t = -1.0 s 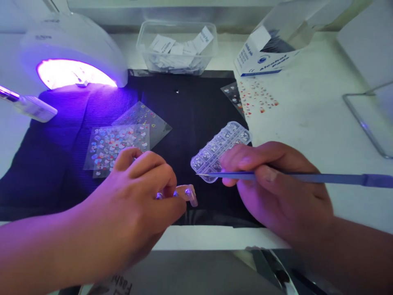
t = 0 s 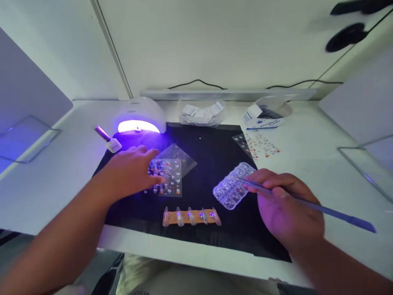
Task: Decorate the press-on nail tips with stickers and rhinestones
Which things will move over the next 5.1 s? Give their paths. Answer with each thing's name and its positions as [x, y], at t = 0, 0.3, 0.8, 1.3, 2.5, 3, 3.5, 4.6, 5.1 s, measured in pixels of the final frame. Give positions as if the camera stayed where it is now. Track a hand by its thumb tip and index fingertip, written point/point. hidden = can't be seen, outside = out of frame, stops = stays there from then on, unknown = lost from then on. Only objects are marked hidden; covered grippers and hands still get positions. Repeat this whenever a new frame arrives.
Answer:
blue tweezers: [306, 203] [319, 199] [250, 168] [238, 186] [266, 198] [270, 195] [267, 197] [302, 215] [297, 194]
Hello Kitty sticker sheet: [165, 176] [166, 173] [167, 171] [176, 167] [194, 165] [194, 161] [197, 168] [218, 185] [219, 169]
left hand: [161, 174]/[158, 153] [164, 183]/[165, 159] [162, 177]/[172, 152] [170, 172]/[178, 159] [176, 173]/[172, 134] [174, 167]/[170, 143] [182, 174]/[180, 154] [138, 153]/[133, 148] [140, 137]/[133, 133]
right hand: [273, 186]/[266, 186] [284, 182]/[275, 181] [229, 165]/[222, 168] [219, 189]/[205, 193] [244, 198]/[222, 183] [254, 192]/[231, 178] [247, 196]/[227, 181] [263, 196]/[245, 191] [259, 174]/[247, 169]

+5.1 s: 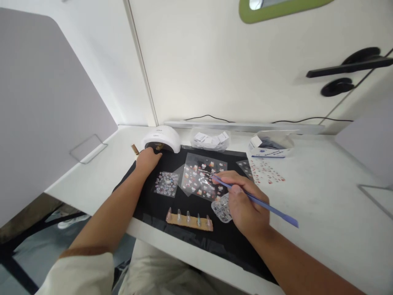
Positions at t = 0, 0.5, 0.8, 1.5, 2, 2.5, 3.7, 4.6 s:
blue tweezers: [255, 200] [258, 199] [257, 196] [252, 200] [257, 208] [269, 203] [238, 196] [239, 210]
Hello Kitty sticker sheet: [203, 177] [206, 178] [206, 181] [201, 184] [198, 188] [213, 181] [199, 197] [197, 194]
gold holder with pastel nail tips: [158, 147] hidden hidden hidden [122, 185] stops
right hand: [233, 185]/[223, 180] [238, 184]/[225, 181] [242, 184]/[229, 182] [245, 189]/[226, 187] [250, 200]/[231, 197] [265, 201]/[241, 195] [243, 204]/[221, 195] [240, 222]/[215, 203]

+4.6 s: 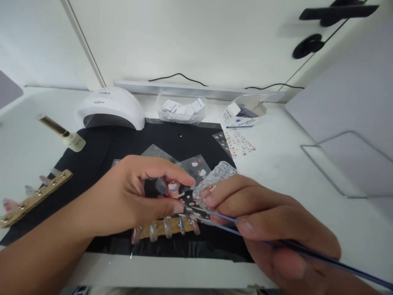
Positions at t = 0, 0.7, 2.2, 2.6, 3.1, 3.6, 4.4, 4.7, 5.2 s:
blue tweezers: [292, 246] [284, 224] [282, 228] [282, 227] [285, 211] [308, 280] [254, 256] [251, 254] [247, 249]
Hello Kitty sticker sheet: [181, 199] [185, 197] [189, 200] [189, 200] [188, 200] [164, 163] stops
left hand: [186, 203]/[194, 186] [184, 199]/[198, 201] [183, 199]/[194, 206] [183, 199]/[193, 209] [179, 196]/[191, 197] [163, 161]/[161, 146] [177, 227]/[170, 225] [177, 224]/[170, 226] [179, 223]/[170, 227]
right hand: [289, 266]/[232, 232] [271, 224]/[237, 219] [261, 231]/[230, 232] [256, 226]/[228, 226] [255, 204]/[240, 207] [265, 248]/[248, 245] [223, 244]/[209, 235] [221, 234]/[205, 233] [219, 230]/[204, 231]

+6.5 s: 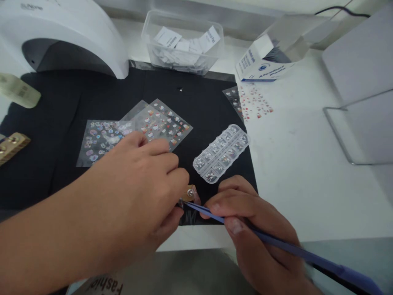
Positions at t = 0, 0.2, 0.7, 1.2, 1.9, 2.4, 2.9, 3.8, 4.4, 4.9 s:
blue tweezers: [279, 243] [280, 244] [286, 242] [362, 271] [360, 108] [342, 116] [333, 152] hidden hidden hidden
Hello Kitty sticker sheet: [162, 128] [162, 128] [162, 128] [162, 128] [162, 128] [170, 125] [199, 105] hidden hidden hidden
left hand: [182, 195]/[169, 204] [181, 196]/[168, 205] [181, 196]/[169, 203] [163, 146]/[162, 144] [165, 141]/[154, 114] [157, 137]/[166, 111] [169, 136]/[178, 106] [183, 152]/[193, 86] [193, 151]/[215, 108] [191, 153]/[209, 134]
right hand: [227, 212]/[207, 215] [230, 209]/[211, 213] [232, 210]/[213, 213] [316, 234]/[290, 234] [309, 87]/[295, 88] [294, 101]/[280, 101] [280, 160]/[242, 163] unknown

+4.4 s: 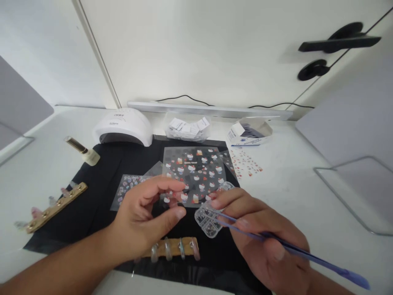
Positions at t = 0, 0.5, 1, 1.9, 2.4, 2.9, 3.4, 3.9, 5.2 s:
blue tweezers: [279, 244] [286, 249] [294, 249] [288, 264] [271, 254] [266, 249] [264, 249] [263, 249] [240, 230]
Hello Kitty sticker sheet: [193, 175] [198, 181] [201, 182] [200, 184] [192, 184] [191, 190] [190, 193] [190, 193] [167, 179]
left hand: [182, 207]/[187, 189] [181, 208]/[188, 199] [175, 206]/[183, 193] [189, 217]/[195, 199] [182, 213]/[192, 199] [183, 212]/[194, 207] [181, 213]/[193, 212] [181, 214]/[194, 213] [167, 237]/[159, 240]
right hand: [275, 249]/[236, 229] [278, 254]/[240, 233] [280, 250]/[244, 230] [262, 267]/[227, 239] [247, 252]/[223, 239] [247, 247]/[224, 235] [250, 255]/[225, 248] [246, 251]/[220, 237] [206, 231]/[197, 245]

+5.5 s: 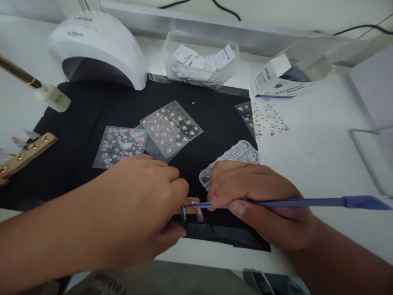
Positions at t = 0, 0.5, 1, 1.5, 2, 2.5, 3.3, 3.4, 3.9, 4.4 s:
blue tweezers: [286, 203] [286, 202] [285, 201] [286, 201] [333, 170] [338, 168] [338, 165] [341, 165] [347, 163] [370, 161]
left hand: [173, 218]/[168, 215] [180, 212]/[172, 214] [178, 212]/[168, 215] [177, 207]/[164, 215] [175, 198]/[191, 219] [178, 200]/[190, 219] [175, 200]/[184, 215] [178, 201]/[189, 217] [173, 199]/[189, 219] [174, 192]/[187, 209]
right hand: [225, 198]/[214, 216] [224, 197]/[213, 214] [223, 195]/[213, 214] [221, 195]/[213, 213] [284, 163]/[264, 165] [278, 155]/[265, 161] [276, 149]/[269, 157] [280, 150]/[272, 157] [281, 147]/[272, 153] [296, 146]/[278, 150]

